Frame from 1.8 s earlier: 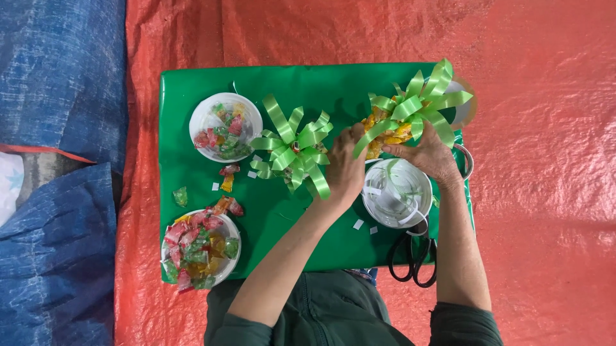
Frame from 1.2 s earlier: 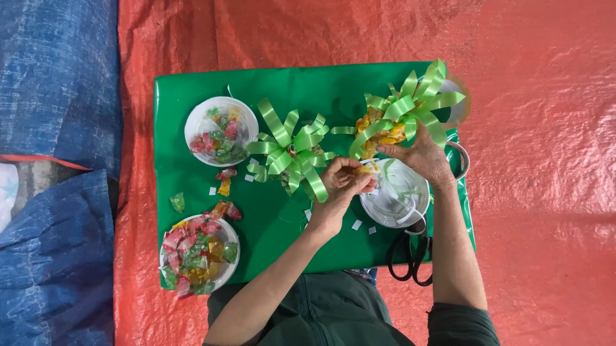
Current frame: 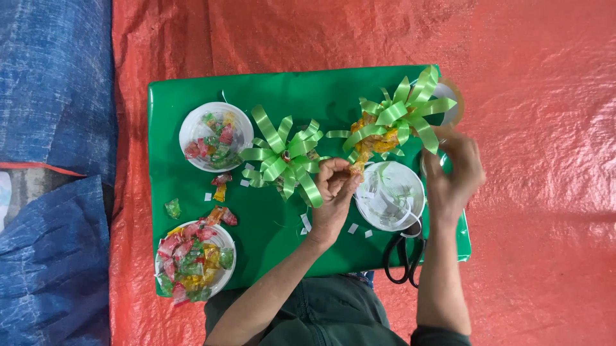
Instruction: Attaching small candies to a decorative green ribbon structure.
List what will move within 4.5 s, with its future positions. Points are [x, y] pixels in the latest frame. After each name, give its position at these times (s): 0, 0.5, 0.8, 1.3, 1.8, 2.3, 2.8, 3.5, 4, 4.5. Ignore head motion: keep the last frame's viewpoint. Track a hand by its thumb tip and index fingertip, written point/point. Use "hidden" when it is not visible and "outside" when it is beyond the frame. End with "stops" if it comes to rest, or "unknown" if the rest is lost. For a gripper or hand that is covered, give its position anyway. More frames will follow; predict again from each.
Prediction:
yellow wrapped candy: [357, 167] [367, 182] [373, 217] [372, 189] [359, 144] [363, 138] hidden hidden hidden hidden
left hand: [361, 176]/[349, 165] [365, 189]/[362, 181] [376, 212]/[374, 213] [375, 199]/[373, 177] [365, 149]/[356, 136] [376, 137]/[369, 126] [381, 134]/[370, 129] [385, 131]/[376, 128] [384, 133]/[372, 128] [386, 129]/[379, 112]
right hand: [422, 137]/[431, 136] [370, 184]/[373, 186] [375, 207]/[375, 217] [378, 188]/[380, 198] [438, 119]/[427, 113] [409, 115]/[404, 117] [403, 141]/[397, 140] [420, 159]/[412, 152] [423, 164]/[413, 153] [413, 118]/[398, 104]

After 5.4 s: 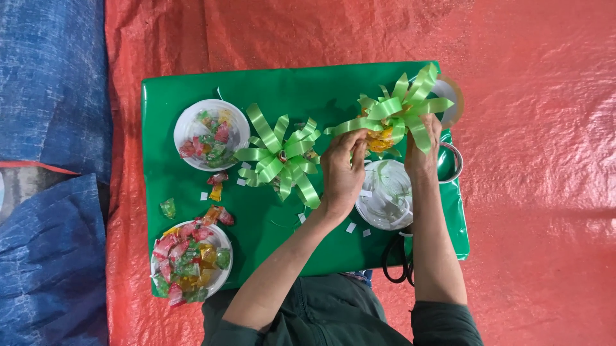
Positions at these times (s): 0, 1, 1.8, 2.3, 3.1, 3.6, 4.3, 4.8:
yellow wrapped candy: hidden hidden [349, 195] [364, 230] [371, 229] [359, 159] [361, 137] [364, 134]
left hand: [365, 140]/[367, 128] [324, 261]/[331, 249] [323, 259]/[337, 242] [354, 227]/[352, 225] [373, 236]/[377, 217] [364, 166]/[355, 152] [367, 139]/[359, 130] [364, 136]/[361, 129]
right hand: [430, 115]/[414, 111] [321, 177]/[325, 169] [361, 205]/[354, 202] [377, 232]/[373, 231] [377, 229]/[384, 236] [430, 131]/[419, 133] [394, 114]/[392, 107] [389, 117]/[386, 110]

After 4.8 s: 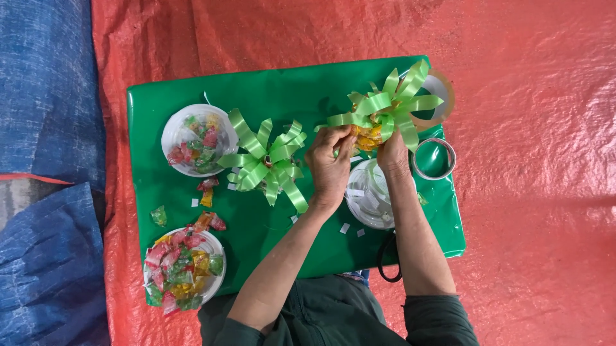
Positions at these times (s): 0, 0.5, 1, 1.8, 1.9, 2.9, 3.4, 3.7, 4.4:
left hand: [356, 133]/[352, 127] [355, 130]/[354, 128] [354, 132]/[350, 123] [338, 131]/[342, 122] [337, 142]/[346, 130] [361, 232]/[370, 216] [362, 241]/[371, 226] [357, 241]/[365, 230] [346, 247]/[353, 234]
right hand: [381, 114]/[379, 107] [381, 112]/[378, 105] [387, 107]/[379, 103] [426, 105]/[402, 100] [428, 102]/[410, 97] [403, 184]/[387, 177] [342, 174]/[340, 170] [337, 173]/[340, 169] [339, 177]/[345, 173]

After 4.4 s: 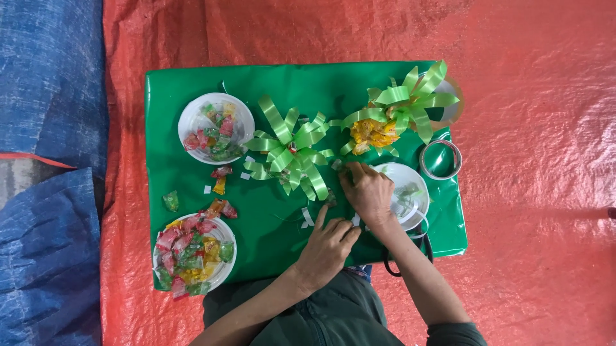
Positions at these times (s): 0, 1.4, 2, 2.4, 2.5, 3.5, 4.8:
yellow wrapped candy: [219, 185] hidden [302, 252] [324, 253] [323, 247] [347, 229] [324, 214]
pale green wrapped candy: [339, 166] [342, 182] [342, 182] [342, 182] [342, 182] [342, 182] hidden
left hand: [350, 240]/[358, 227] [224, 190]/[217, 189] [294, 255]/[304, 245] [320, 259]/[324, 246] [322, 259]/[323, 242] [351, 241]/[349, 221] [362, 150]/[358, 148]
right hand: [345, 171]/[351, 167] [355, 202]/[355, 191] [339, 241]/[331, 235] [331, 244]/[332, 245] [333, 240]/[335, 240] [354, 226]/[357, 232] [388, 202]/[380, 207]

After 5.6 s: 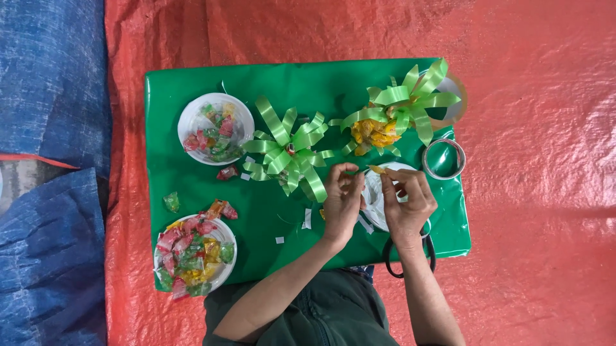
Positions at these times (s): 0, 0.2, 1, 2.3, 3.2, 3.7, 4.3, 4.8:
yellow wrapped candy: [376, 169] [375, 169] [376, 171] [351, 145] [352, 142] [351, 144] hidden hidden
left hand: [359, 174]/[356, 169] [364, 174]/[359, 165] [362, 165]/[359, 155] [354, 152]/[349, 140] [354, 148]/[348, 138] [361, 143]/[348, 135] [358, 138]/[354, 132] [360, 130]/[356, 130]
right hand: [384, 171]/[387, 171] [382, 171]/[385, 172] [385, 175]/[389, 176] [360, 136]/[361, 147] [358, 143]/[362, 144] [427, 115]/[415, 111] [402, 104]/[385, 99] [396, 106]/[379, 106]

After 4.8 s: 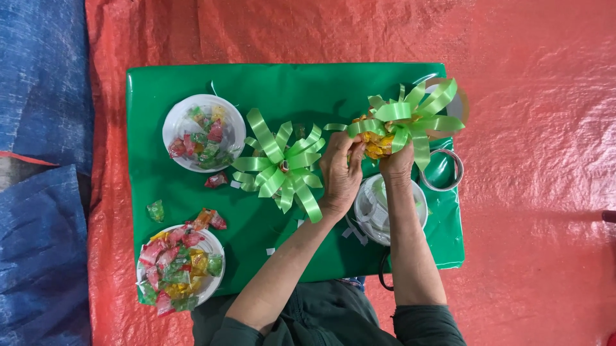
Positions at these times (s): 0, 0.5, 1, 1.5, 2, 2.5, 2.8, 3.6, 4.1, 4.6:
left hand: [366, 139]/[362, 139] [359, 144]/[364, 139] [345, 149]/[353, 139] [363, 166]/[350, 151] [363, 161]/[357, 154] [362, 159]/[357, 159] [354, 157]/[354, 156] [368, 156]/[350, 130] [371, 151]/[358, 128] [365, 156]/[357, 132]
right hand: [404, 115]/[386, 113] [414, 115]/[394, 115] [432, 120]/[407, 117] [427, 119]/[403, 115] [422, 121]/[401, 118] [420, 123]/[402, 118] [418, 122]/[401, 117] [404, 108]/[392, 102] [398, 112]/[389, 106] [405, 114]/[397, 105]

